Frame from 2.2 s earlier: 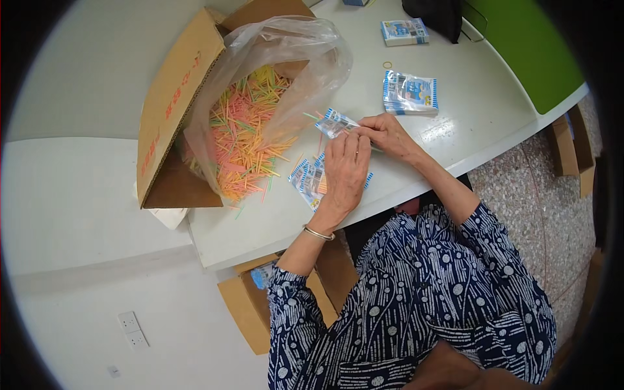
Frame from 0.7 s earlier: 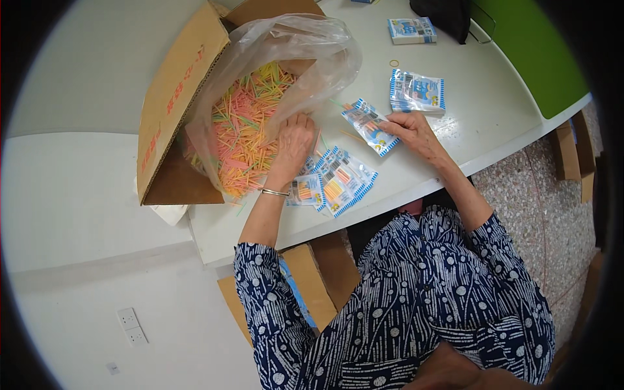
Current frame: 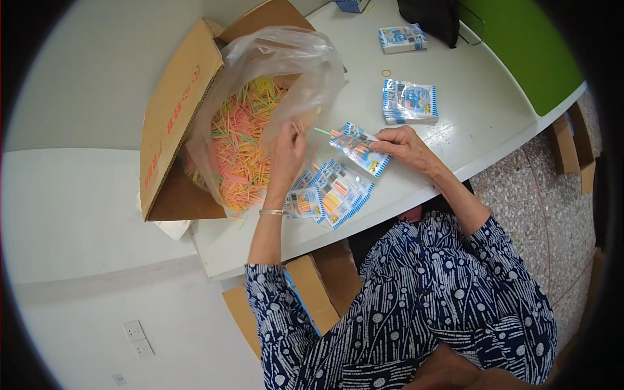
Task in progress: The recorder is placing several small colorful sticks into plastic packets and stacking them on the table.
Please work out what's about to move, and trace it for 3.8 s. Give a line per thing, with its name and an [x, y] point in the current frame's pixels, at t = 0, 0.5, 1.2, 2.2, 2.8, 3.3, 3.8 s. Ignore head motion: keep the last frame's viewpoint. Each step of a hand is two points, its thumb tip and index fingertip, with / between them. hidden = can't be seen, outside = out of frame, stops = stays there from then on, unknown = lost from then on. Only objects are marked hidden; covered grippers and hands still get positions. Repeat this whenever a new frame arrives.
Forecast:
blue and white plastic packet: [361, 148] [361, 156] [361, 150] [379, 138] [378, 140] [378, 142] [372, 148]
small bunch of colorful sticks: [297, 130] [322, 133] [346, 142] hidden hidden hidden hidden
left hand: [302, 139]/[300, 128] [330, 138]/[318, 118] [346, 146]/[336, 117] [312, 151]/[310, 149] [306, 146]/[305, 143] [342, 152]/[345, 143] [295, 167]/[293, 164]
right hand: [373, 146]/[372, 152] [370, 153]/[367, 155] [371, 150]/[360, 149] [383, 142]/[378, 143] [383, 141]/[379, 149] [383, 138]/[382, 151] [377, 145]/[376, 157]

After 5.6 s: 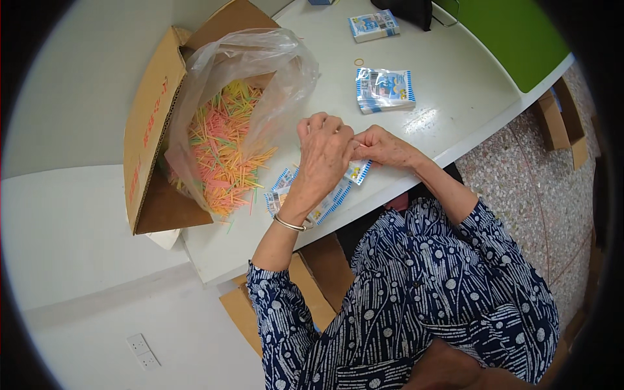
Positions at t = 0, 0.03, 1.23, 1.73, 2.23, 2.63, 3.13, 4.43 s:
blue and white plastic packet: [355, 166] [355, 166] [358, 173] [346, 157] [348, 167] [346, 161] [346, 157] [325, 164]
thin pink stick: hidden hidden hidden [291, 130] [298, 139] [304, 148] hidden hidden
left hand: [353, 145]/[349, 137] [354, 145]/[349, 139] [354, 155]/[366, 145] [267, 145]/[273, 130] [317, 159]/[324, 147] [278, 152]/[278, 146] [317, 151]/[308, 134] [328, 165]/[309, 137]
right hand: [350, 155]/[349, 161] [350, 155]/[349, 161] [355, 167]/[356, 166] [350, 156]/[344, 158] [348, 160]/[341, 161] [349, 155]/[344, 159] [351, 152]/[341, 154] [333, 176]/[330, 177]

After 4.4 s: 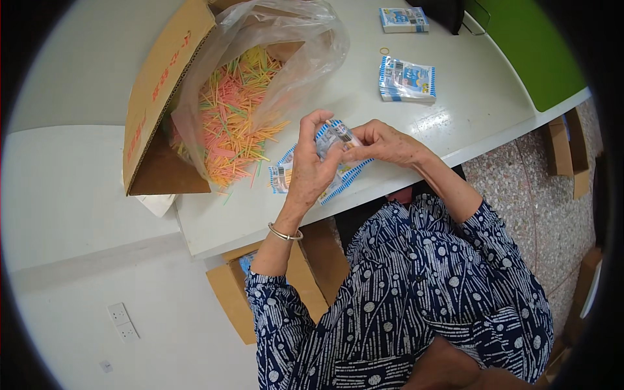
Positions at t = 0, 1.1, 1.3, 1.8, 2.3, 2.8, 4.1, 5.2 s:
blue and white plastic packet: [338, 143] [353, 149] [342, 151] [331, 157] hidden hidden hidden hidden
blue and white plastic packet: [282, 178] [282, 178] [287, 180] [283, 184] [306, 179] [317, 171] hidden [338, 142]
stack of filled blue and white packets: [338, 175] [338, 175] [338, 175] [338, 175] [338, 175] [319, 168] [338, 147] [336, 136]
left hand: [342, 145]/[326, 114] [297, 159]/[282, 148] [283, 180]/[268, 173] [278, 181]/[271, 178] [309, 170]/[301, 162] [326, 190]/[295, 178] [351, 173]/[321, 137] [349, 158]/[310, 129]
right hand: [346, 156]/[341, 158] [356, 148]/[357, 156] [344, 150]/[346, 156] [332, 156]/[337, 160] [325, 162]/[335, 158] [329, 168]/[341, 142] [345, 173]/[331, 128] [342, 149]/[339, 111]

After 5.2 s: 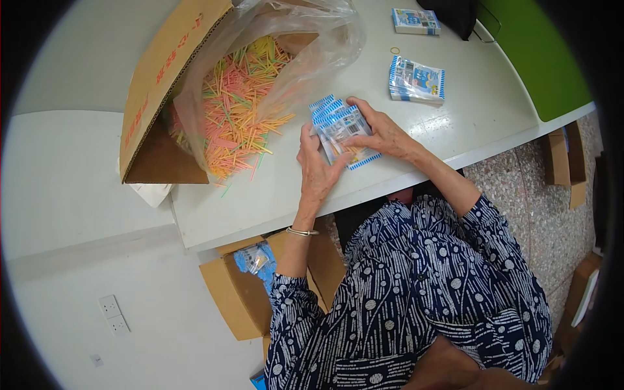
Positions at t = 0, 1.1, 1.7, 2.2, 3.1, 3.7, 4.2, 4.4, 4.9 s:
blue and white plastic packet: [348, 136] [341, 141] [348, 139] [346, 144] [348, 152] [350, 164] [341, 145] [345, 141] [345, 141]
left hand: [354, 155]/[315, 123] [335, 142]/[314, 122] [355, 145]/[333, 119] [340, 149]/[327, 129] [264, 149]/[263, 141] [317, 140]/[313, 131] [330, 137]/[327, 128] [337, 141]/[309, 115] [353, 147]/[316, 122]
right hand: [348, 145]/[346, 107] [347, 152]/[343, 152] [355, 162]/[348, 161] [350, 158]/[350, 160] [349, 153]/[353, 165] [353, 170]/[358, 180] [356, 138]/[364, 125] [353, 125]/[364, 96] [343, 134]/[343, 102]

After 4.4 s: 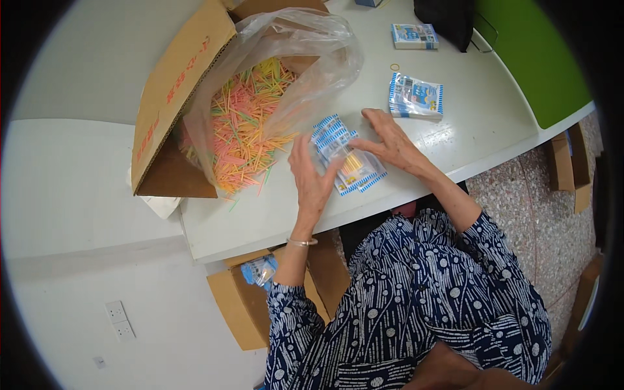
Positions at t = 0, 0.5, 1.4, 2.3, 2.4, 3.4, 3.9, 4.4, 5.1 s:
stack of filled blue and white packets: [348, 154] [341, 158] [357, 172] [242, 252] [232, 260] [262, 269] [258, 270] hidden hidden
left hand: [339, 159]/[311, 134] [354, 165]/[318, 141] [371, 186]/[357, 161] [303, 215]/[284, 200] [281, 228]/[262, 216] [277, 270]/[264, 269] [267, 262]/[256, 261] [262, 265]/[246, 269] [275, 213]/[255, 204]
right hand: [353, 144]/[365, 113] [344, 152]/[344, 121] [380, 187]/[363, 145] [382, 182]/[364, 133] [384, 182]/[366, 132] [384, 172]/[374, 126] [383, 170]/[373, 125] [378, 151]/[378, 122] [417, 98]/[417, 89]

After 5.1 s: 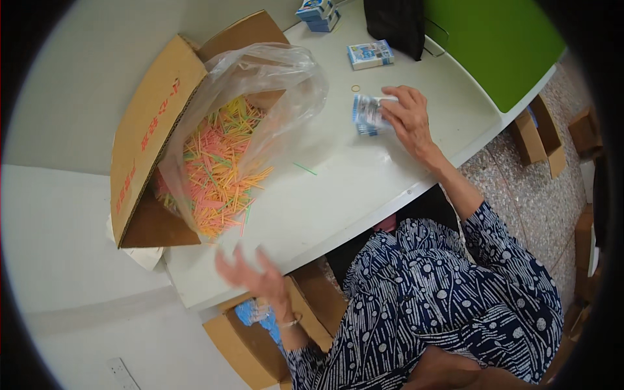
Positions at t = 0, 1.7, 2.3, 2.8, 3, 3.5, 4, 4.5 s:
blue and white plastic packet: [376, 110] [302, 177] [306, 117] [303, 116] [302, 116] [300, 116] [294, 115] [281, 123]
handful of pink and orange sticks: hidden hidden hidden hidden hidden hidden [245, 138] [265, 149]
left hand: [263, 248]/[242, 243] [261, 160]/[252, 150] [296, 153]/[291, 137] [249, 143]/[245, 123] [247, 138]/[245, 121] [238, 131]/[233, 119] [224, 130]/[231, 124] [260, 133]/[266, 132]
right hand: [383, 114]/[382, 106] [313, 170]/[312, 166] [312, 109]/[321, 113] [306, 109]/[320, 113] [305, 109]/[317, 113] [306, 109]/[314, 112] [302, 110]/[313, 117] [282, 125]/[275, 130]

